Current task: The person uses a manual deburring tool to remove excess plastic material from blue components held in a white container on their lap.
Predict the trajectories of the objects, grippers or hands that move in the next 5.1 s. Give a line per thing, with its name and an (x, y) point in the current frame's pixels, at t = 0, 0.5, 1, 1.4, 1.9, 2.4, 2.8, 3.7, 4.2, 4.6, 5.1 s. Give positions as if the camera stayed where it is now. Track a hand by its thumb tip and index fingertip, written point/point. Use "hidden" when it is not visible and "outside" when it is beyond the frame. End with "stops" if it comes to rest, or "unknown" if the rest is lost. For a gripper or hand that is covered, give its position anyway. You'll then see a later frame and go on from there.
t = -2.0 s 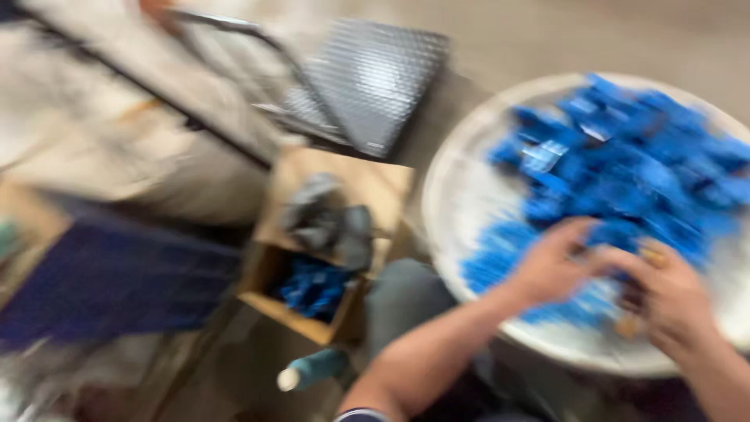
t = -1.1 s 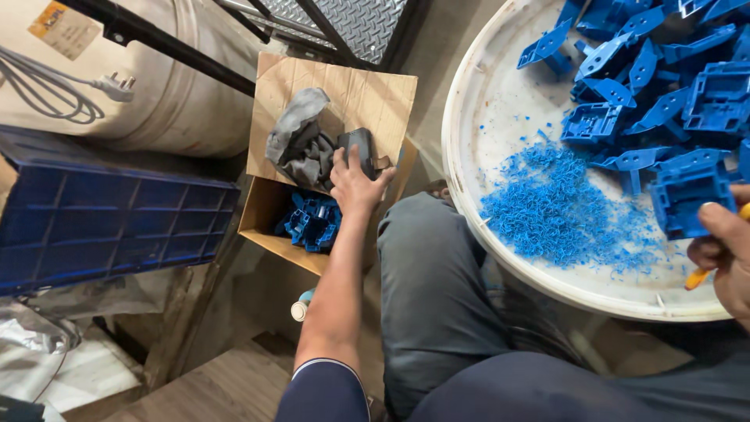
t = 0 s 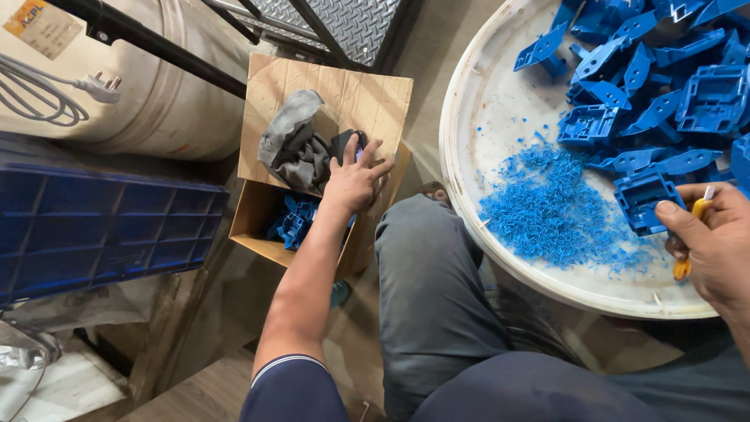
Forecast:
blue plastic component: (648, 200) (651, 203) (650, 202) (643, 193) (631, 196) (611, 187) (604, 189) (607, 197) (599, 191) (593, 192) (593, 196)
yellow deburring knife: (693, 234) (697, 237) (694, 235) (683, 227) (671, 237) (652, 231) (661, 234) (640, 222) (635, 226) (655, 220) (664, 213)
phone in black flip case: (352, 155) (357, 160) (352, 156) (357, 172) stops
left hand: (379, 181)/(391, 164) (365, 181)/(374, 171) (378, 181)/(375, 166) (335, 152)/(331, 147) (621, 169)/(625, 158) (584, 149)/(605, 169) (576, 142)/(606, 161) (593, 153)/(604, 174) (580, 148)/(597, 162) (577, 150)/(596, 158) (582, 161)/(597, 164)
right hand: (663, 208)/(676, 208) (667, 208)/(677, 208) (665, 209)/(677, 209) (658, 203)/(671, 199) (645, 201)/(651, 191) (634, 208)/(630, 195) (638, 217)/(625, 189) (594, 229)/(640, 228) (598, 230)/(640, 241) (608, 227)/(636, 217) (612, 228)/(649, 211)

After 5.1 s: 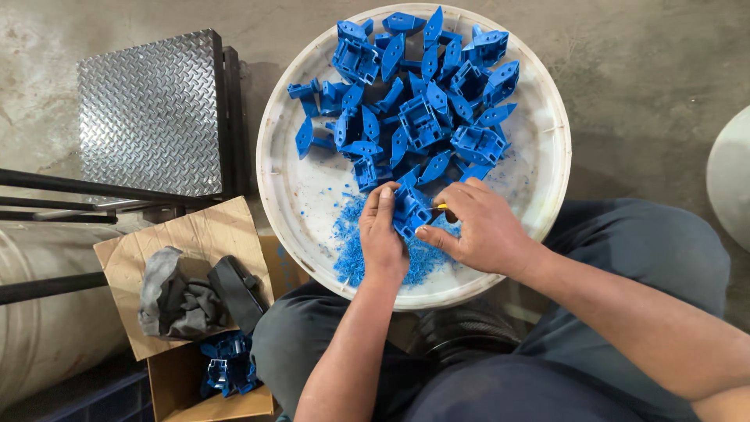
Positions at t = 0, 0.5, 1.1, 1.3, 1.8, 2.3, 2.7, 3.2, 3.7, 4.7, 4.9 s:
yellow deburring knife: (445, 207) (439, 205) (451, 191) (461, 188) (457, 207) (458, 199) (457, 209) (454, 200) (456, 197) (445, 192) (445, 196)
left hand: (385, 191)/(397, 186) (398, 190)/(402, 187) (402, 189)/(405, 187) (403, 191)/(407, 191) (408, 195)/(413, 197) (403, 191)/(407, 193) (407, 194)/(410, 195) (386, 187)/(391, 186) (388, 191)/(383, 195) (383, 189)/(398, 190) (386, 191)/(403, 192)
right hand: (419, 239)/(438, 210) (416, 234)/(439, 206) (427, 221)/(448, 191) (442, 200)/(444, 182) (437, 213)/(439, 207) (442, 211)/(437, 205) (438, 217)/(439, 211) (436, 218)/(435, 203) (437, 212)/(443, 214) (442, 201)/(432, 191) (426, 227)/(433, 196)

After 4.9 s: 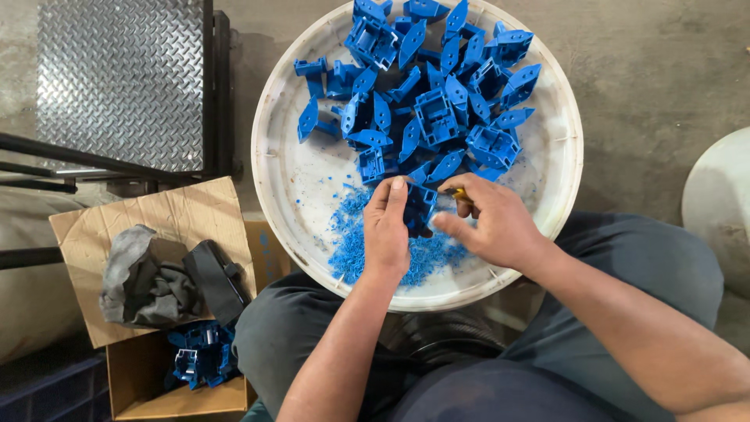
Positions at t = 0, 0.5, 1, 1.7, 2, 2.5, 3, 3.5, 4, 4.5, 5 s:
blue plastic component: (420, 206) (427, 223) (427, 230) (429, 229) (431, 227) (441, 206) (429, 207) (430, 212) (430, 214) (431, 208) (425, 205)
yellow deburring knife: (458, 192) (450, 204) (448, 211) (450, 219) (450, 226) (470, 212) (462, 192) (454, 201) (451, 204) (453, 214) (458, 191)
left hand: (397, 181)/(413, 184) (421, 183)/(425, 188) (425, 191)/(427, 194) (426, 191)/(426, 193) (426, 194)/(425, 194) (429, 180)/(430, 182) (410, 179)/(430, 188) (415, 185)/(433, 198) (418, 187)/(431, 199) (419, 183)/(416, 209) (405, 180)/(414, 199)
right hand: (436, 222)/(445, 191) (431, 265)/(444, 207) (427, 267)/(451, 215) (425, 263)/(455, 224) (430, 260)/(463, 237) (444, 232)/(470, 222) (435, 220)/(449, 192) (427, 242)/(457, 209) (423, 242)/(457, 212) (429, 231)/(462, 227) (454, 198)/(451, 190)

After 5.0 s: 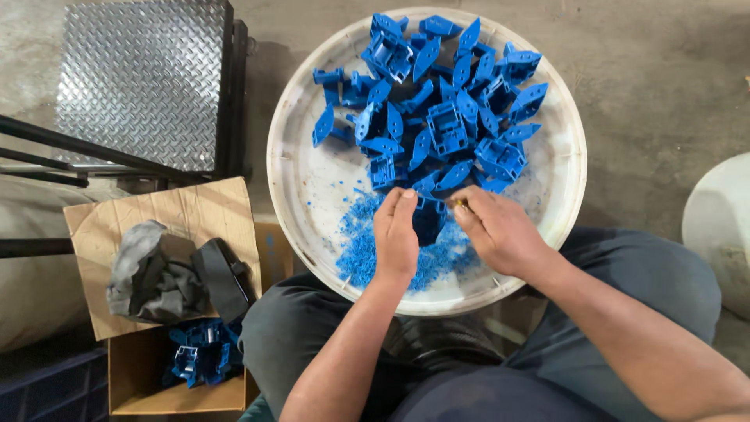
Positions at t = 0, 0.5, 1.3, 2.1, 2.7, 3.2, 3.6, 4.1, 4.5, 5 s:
yellow deburring knife: (461, 204) (454, 207) (455, 213) (455, 220) (453, 221) (457, 214) (455, 210) (478, 193) (450, 212) (448, 215)
left hand: (408, 192)/(417, 210) (403, 193)/(412, 213) (400, 190)/(407, 213) (421, 218)/(416, 208) (423, 217)/(416, 210) (416, 199)/(418, 200) (418, 190)/(419, 212) (426, 193)/(420, 210) (411, 190)/(416, 214) (418, 192)/(422, 212)
right hand: (456, 211)/(453, 203) (429, 239)/(450, 207) (429, 239)/(460, 225) (428, 241)/(462, 231) (426, 241)/(466, 233) (428, 240)/(461, 222) (429, 254)/(450, 214) (456, 200)/(460, 199) (425, 263)/(444, 212) (425, 269)/(453, 222)

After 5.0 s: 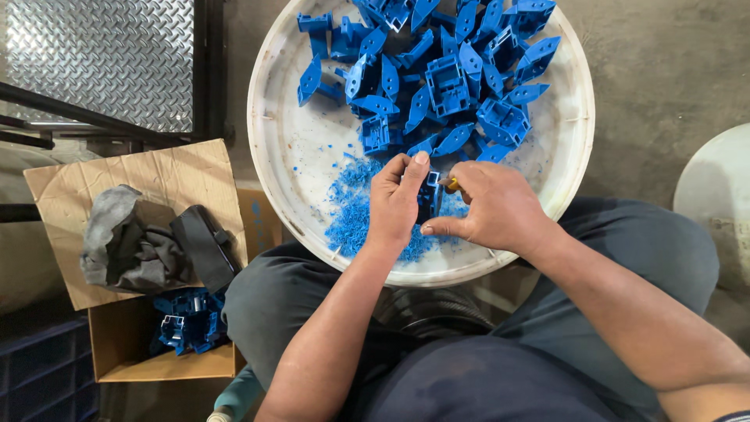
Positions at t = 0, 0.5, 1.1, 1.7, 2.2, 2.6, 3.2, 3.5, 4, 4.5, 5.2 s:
blue plastic component: (429, 195) (428, 196) (425, 192) (424, 189) (425, 188) (424, 185) (415, 176) (416, 182) stops
left hand: (421, 158)/(424, 180) (420, 157)/(421, 182) (418, 151)/(419, 177) (417, 149)/(418, 176) (417, 148)/(420, 173) (412, 145)/(416, 172) (382, 149)/(391, 156) (387, 156)/(394, 156) (385, 157)/(392, 155) (405, 151)/(405, 158) (410, 151)/(410, 163)
right hand: (427, 239)/(457, 191) (420, 238)/(453, 194) (421, 238)/(450, 191) (419, 235)/(449, 196) (418, 236)/(452, 197) (417, 234)/(452, 201) (420, 215)/(455, 204) (422, 210)/(455, 200) (423, 205)/(455, 209) (424, 214)/(452, 186) (422, 217)/(457, 190)

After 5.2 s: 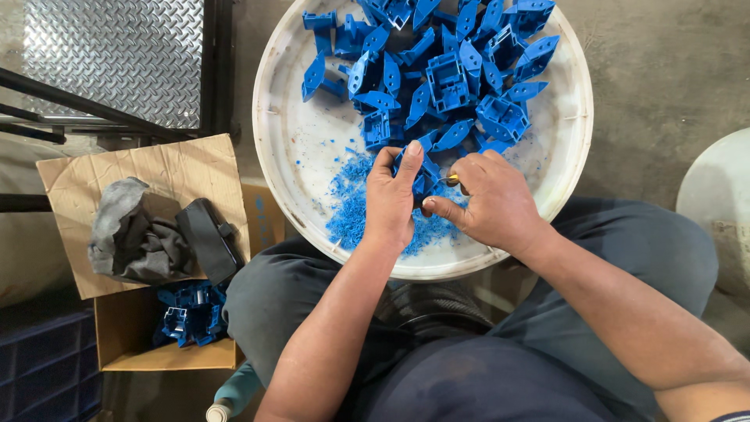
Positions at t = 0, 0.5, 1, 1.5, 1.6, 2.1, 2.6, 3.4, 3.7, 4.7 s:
blue plastic component: (422, 176) (425, 175) (424, 174) (426, 175) (426, 176) (429, 175) (435, 178) (406, 197) (432, 211) (434, 192)
yellow deburring knife: (452, 181) (454, 179) (454, 179) (451, 179) (451, 182) (449, 188) (493, 175) (513, 184) (493, 209) (471, 192)
left hand: (413, 146)/(413, 158) (413, 143)/(413, 159) (414, 144)/(413, 160) (418, 144)/(415, 160) (418, 145)/(415, 161) (427, 146)/(420, 162) (438, 149)/(431, 161) (409, 164)/(405, 177) (433, 204)/(428, 184) (424, 184)/(426, 175)
right hand: (424, 211)/(459, 185) (424, 210)/(459, 184) (426, 209)/(460, 185) (427, 210)/(455, 185) (427, 210)/(455, 186) (428, 211)/(450, 186) (435, 222)/(458, 184) (428, 244)/(459, 222) (433, 252)/(464, 212) (444, 201)/(460, 184)

